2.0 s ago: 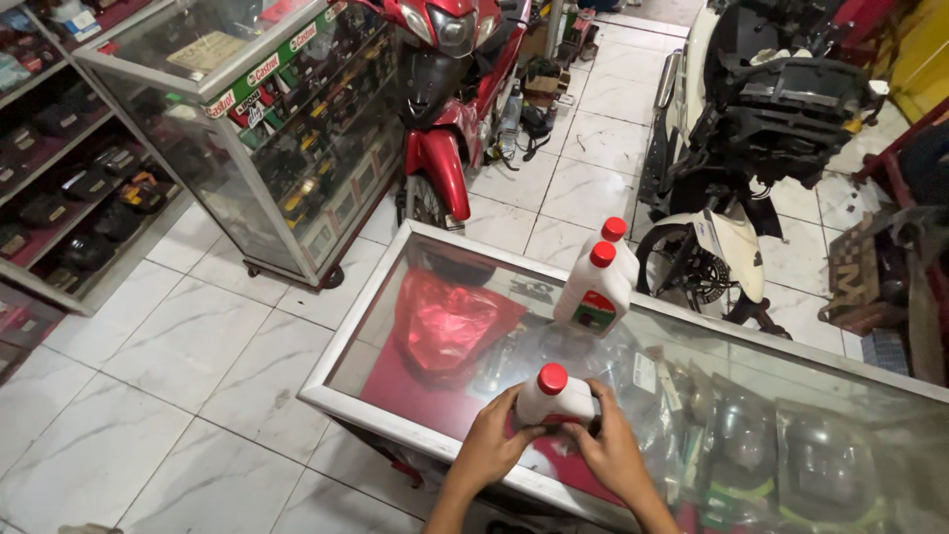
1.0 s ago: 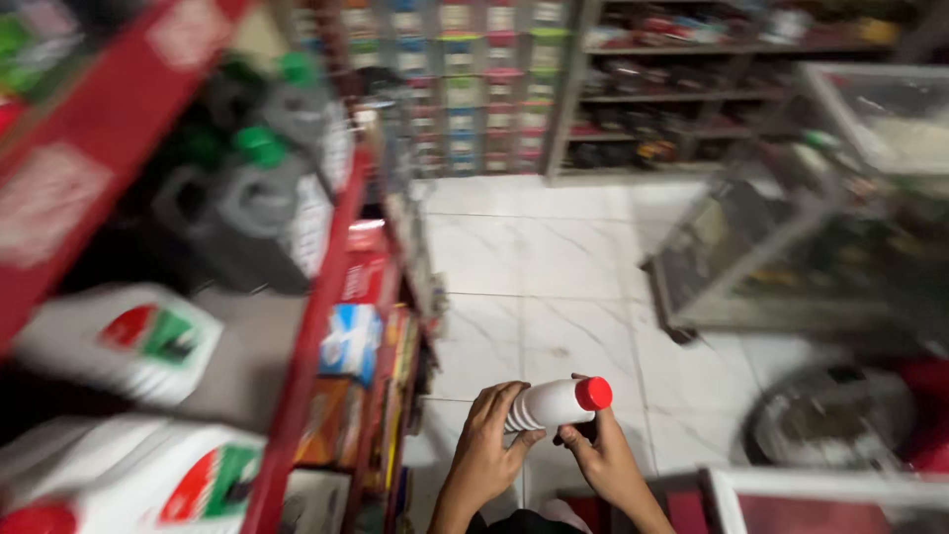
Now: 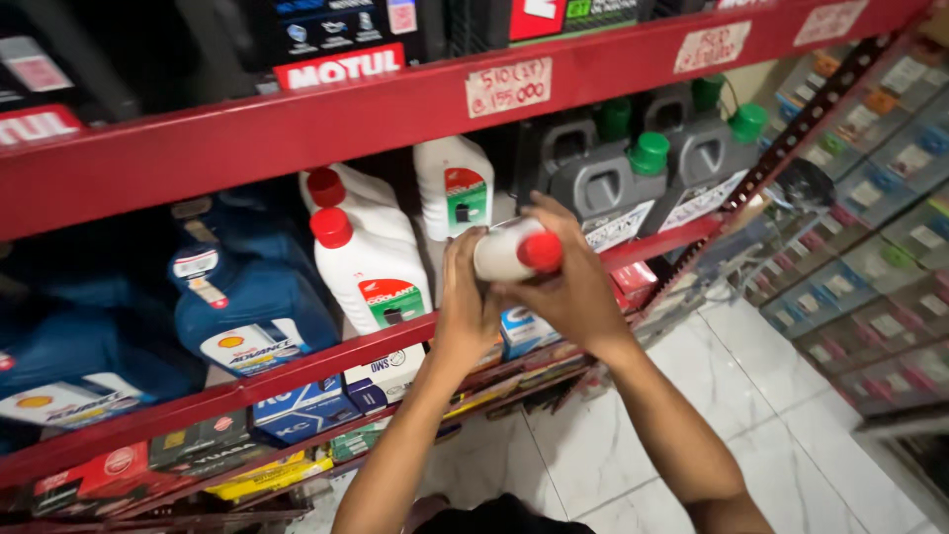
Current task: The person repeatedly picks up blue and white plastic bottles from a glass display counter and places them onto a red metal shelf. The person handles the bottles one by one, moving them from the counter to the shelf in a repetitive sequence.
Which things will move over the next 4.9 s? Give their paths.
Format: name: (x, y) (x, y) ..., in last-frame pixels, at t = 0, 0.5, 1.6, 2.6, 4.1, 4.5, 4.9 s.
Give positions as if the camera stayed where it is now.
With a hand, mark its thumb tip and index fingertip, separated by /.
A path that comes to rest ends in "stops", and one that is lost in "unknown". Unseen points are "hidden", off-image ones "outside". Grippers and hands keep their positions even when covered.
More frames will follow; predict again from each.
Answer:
white coolant bottle with red cap: (512, 252) (457, 202) (483, 217) stops
left hand: (490, 283)/(480, 230) (467, 243)/(434, 209) (529, 285)/(517, 255) outside outside outside outside
right hand: (499, 290)/(532, 210) (437, 219)/(471, 178) (531, 277)/(555, 241) outside unknown

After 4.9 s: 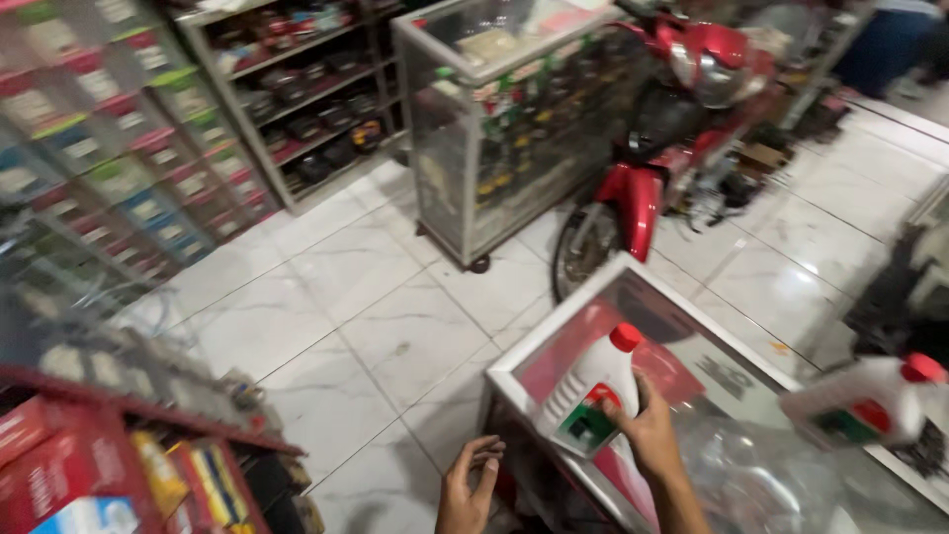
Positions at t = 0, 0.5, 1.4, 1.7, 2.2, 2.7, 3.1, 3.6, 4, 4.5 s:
white coolant bottle with red cap: (593, 395) (408, 467) outside outside outside outside outside outside outside outside
left hand: (494, 458)/(494, 436) (405, 517)/(387, 489) outside outside outside outside outside outside outside outside
right hand: (602, 402)/(613, 369) (408, 466)/(405, 433) outside outside outside outside unknown

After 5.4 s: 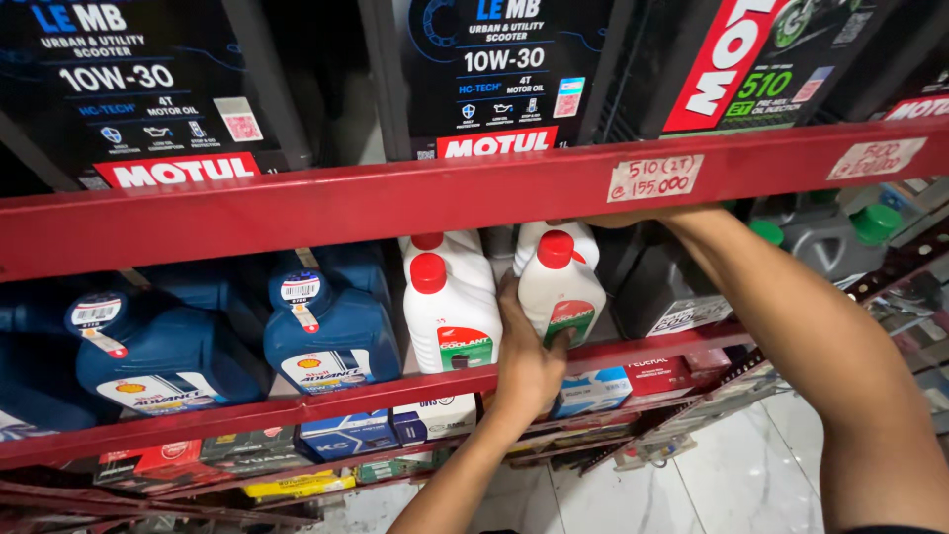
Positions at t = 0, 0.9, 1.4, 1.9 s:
right hand: (599, 155)/(599, 141) (549, 112)/(549, 103) (544, 104)/(544, 95) (554, 250)/(560, 219)

